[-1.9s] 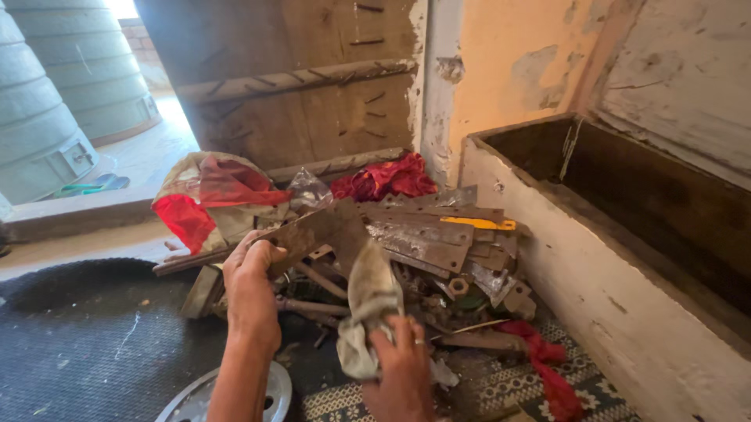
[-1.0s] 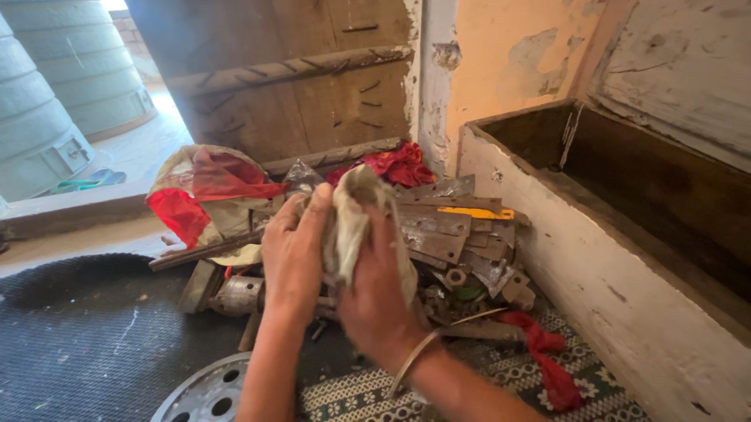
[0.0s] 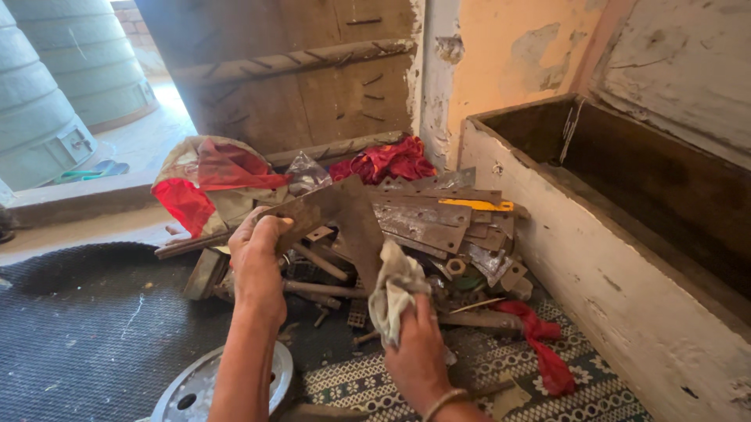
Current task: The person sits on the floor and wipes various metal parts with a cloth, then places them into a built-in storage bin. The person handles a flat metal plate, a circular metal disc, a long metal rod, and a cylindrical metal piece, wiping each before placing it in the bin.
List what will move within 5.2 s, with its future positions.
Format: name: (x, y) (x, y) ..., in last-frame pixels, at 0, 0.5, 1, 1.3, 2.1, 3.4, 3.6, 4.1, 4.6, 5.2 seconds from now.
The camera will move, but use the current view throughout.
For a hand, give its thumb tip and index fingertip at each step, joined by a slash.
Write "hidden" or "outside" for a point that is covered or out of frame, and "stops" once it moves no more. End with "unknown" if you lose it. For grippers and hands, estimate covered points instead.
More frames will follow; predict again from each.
L-shaped metal try square: (359, 223) (372, 225) (378, 230) (368, 237) (363, 222) (577, 30) outside outside outside outside
off-white wiping cloth: (395, 290) (405, 322) (401, 379) (430, 402) (478, 348) (478, 348) (478, 348) (478, 348) hidden hidden
left hand: (278, 222)/(291, 222) (300, 208)/(310, 206) (307, 201)/(318, 201) (288, 212)/(296, 214) (260, 212)/(270, 212) (337, 103)/(358, 90) (419, 57)/(433, 44) (575, 76)/(585, 61) (677, 82)/(663, 70) (695, 122)/(693, 130)
right hand: (383, 338)/(393, 295) (396, 370)/(421, 326) outside/(396, 406) (428, 396)/(422, 368) (373, 322)/(400, 281) (676, 169)/(710, 62) outside outside outside outside

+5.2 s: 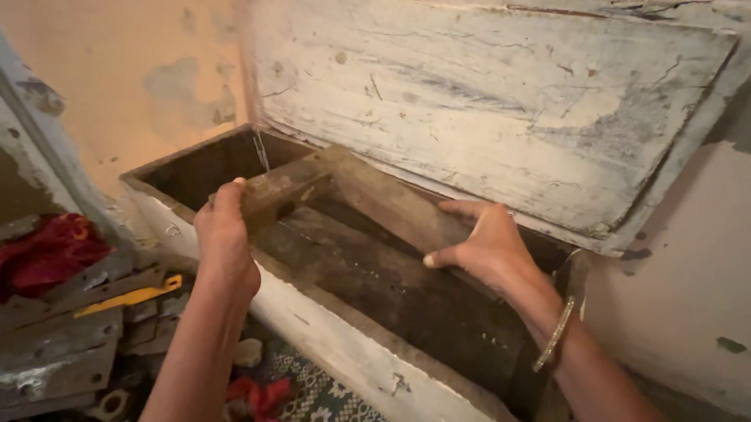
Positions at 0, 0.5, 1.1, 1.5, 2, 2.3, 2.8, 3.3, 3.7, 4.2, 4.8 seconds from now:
L-shaped metal try square: (375, 193) (380, 220) (388, 235) (393, 252) (400, 264) (390, 269) (392, 279) (402, 264) (400, 266) (404, 261) (404, 258)
left hand: (235, 182)/(244, 187) (284, 197)/(277, 207) (318, 204)/(309, 217) (322, 217)/(303, 232) (331, 239)/(306, 249) (329, 245)/(312, 258) (326, 264)/(309, 254) (328, 266)/(315, 257) (330, 271)/(320, 264) (337, 270)/(323, 219) (332, 260)/(320, 248)
right hand: (431, 263)/(444, 209) (429, 275)/(437, 230) (441, 283)/(443, 249) (441, 293)/(441, 265) (439, 303)/(443, 271) (433, 313)/(439, 282) (434, 324)/(437, 290) (442, 303)/(445, 269) (443, 309)/(445, 275) (448, 302)/(448, 268) (445, 299)/(451, 268)

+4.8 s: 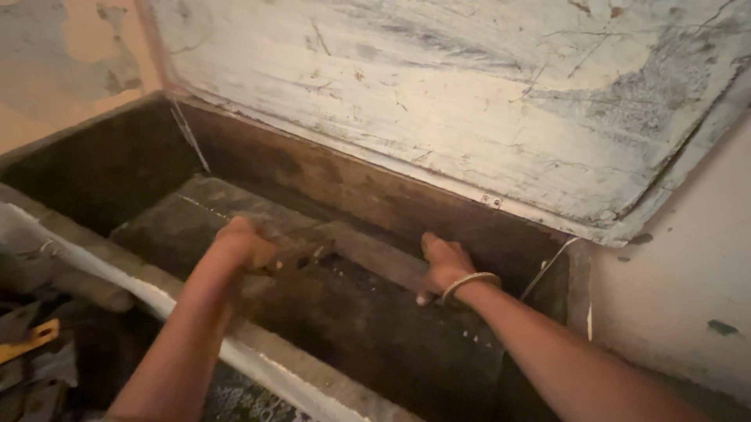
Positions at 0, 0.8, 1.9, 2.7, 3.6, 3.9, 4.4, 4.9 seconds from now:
L-shaped metal try square: (368, 252) (365, 259) (364, 257) (343, 255) (343, 255) (343, 255) hidden hidden
left hand: (278, 264)/(263, 249) (286, 295)/(282, 258) (279, 276)/(275, 259) (289, 251)/(268, 216) (80, 362)/(23, 315) outside outside unknown
right hand: (423, 299)/(428, 259) (426, 317)/(404, 264) (418, 308)/(401, 289) (382, 320)/(355, 254) (183, 418)/(154, 301) outside outside outside

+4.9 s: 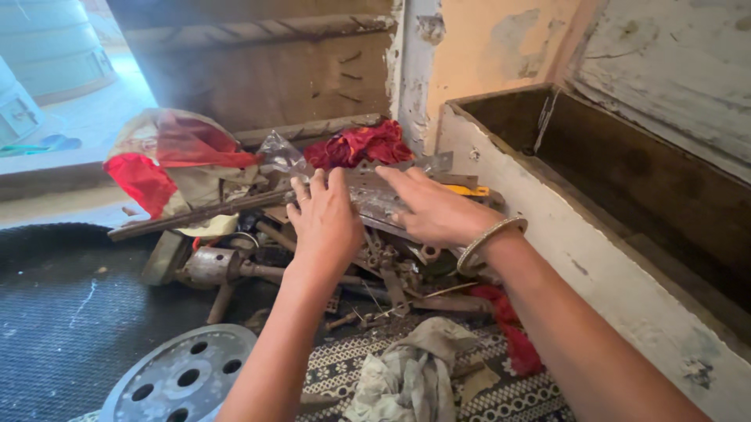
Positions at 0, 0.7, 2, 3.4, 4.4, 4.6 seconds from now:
left hand: (351, 210)/(337, 173) (324, 214)/(307, 177) (368, 205)/(362, 175) (317, 219)/(306, 188) (228, 247)/(214, 215) (229, 253)/(208, 220)
right hand: (397, 218)/(384, 167) (351, 253)/(351, 198) (379, 208)/(376, 177) (350, 209)/(346, 187) (276, 245)/(268, 237) (274, 255)/(268, 245)

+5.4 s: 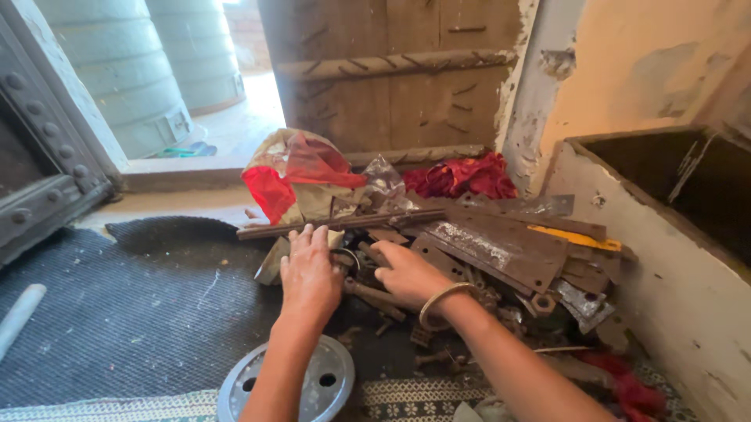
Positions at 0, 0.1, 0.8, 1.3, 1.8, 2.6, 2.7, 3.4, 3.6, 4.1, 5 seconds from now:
off-white wiping cloth: (483, 411) (483, 411) (483, 411) (483, 411) (483, 411) (483, 411) (483, 411) (483, 411) (483, 411) (483, 411) (439, 369)
round metal pulley disc with holes: (287, 382) (287, 382) (287, 382) (287, 382) (287, 382) (297, 392) (298, 389) (319, 349) (354, 369) (366, 354) (361, 352)
left hand: (333, 266)/(320, 227) (327, 263)/(310, 225) (318, 243)/(305, 220) (321, 252)/(307, 235) (281, 304)/(265, 303) (280, 337)/(258, 337) (283, 330)/(259, 333) (317, 283)/(305, 279) (348, 271)/(344, 270) (370, 292)/(368, 274) (378, 279)/(342, 267)
right hand: (378, 272)/(374, 248) (386, 259)/(381, 238) (377, 263)/(373, 252) (370, 280)/(368, 272) (336, 338)/(345, 330) (316, 367)/(332, 351) (314, 377)/(332, 356) (280, 377)/(272, 324) (315, 345)/(313, 314) (374, 406)/(362, 342) (439, 349)/(435, 317)

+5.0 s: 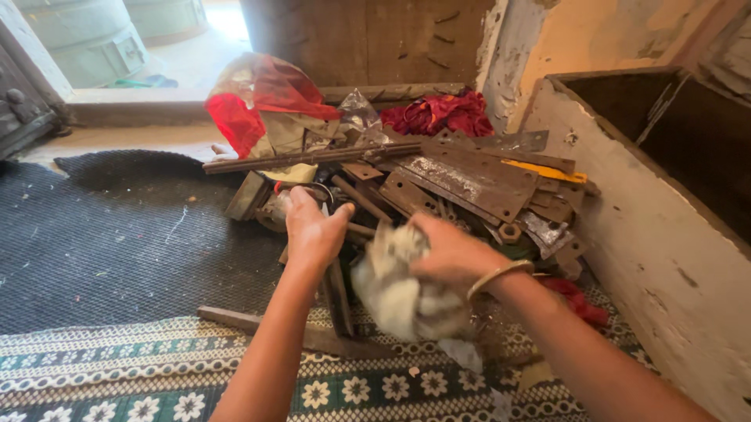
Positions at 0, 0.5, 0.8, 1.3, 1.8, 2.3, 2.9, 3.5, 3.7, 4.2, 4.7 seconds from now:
off-white wiping cloth: (405, 287) (336, 221) (328, 195) (347, 295) (333, 203) (345, 296) (333, 220) (383, 323) (390, 299) (433, 290) (433, 290)
round metal pulley disc with holes: (333, 281) (330, 288) (331, 281) (321, 282) (327, 282) (311, 269) (322, 282) (323, 282) (324, 279) (314, 251) (334, 232)
left hand: (348, 206)/(312, 195) (311, 174)/(331, 192) (327, 187)/(326, 187) (323, 200)/(320, 197) (299, 177)/(313, 190) (309, 188)/(297, 197) (320, 202)/(307, 205) (323, 209)/(308, 200) (321, 209)/(311, 201) (302, 184)/(329, 204) (309, 174)/(330, 184)
right hand: (405, 268)/(403, 241) (339, 226)/(329, 213) (326, 207)/(317, 198) (335, 279)/(324, 268) (313, 217)/(316, 204) (348, 325)/(327, 306) (328, 251)/(322, 222) (408, 328)/(389, 323) (418, 286)/(398, 272) (310, 274)/(319, 222) (326, 247)/(334, 203)

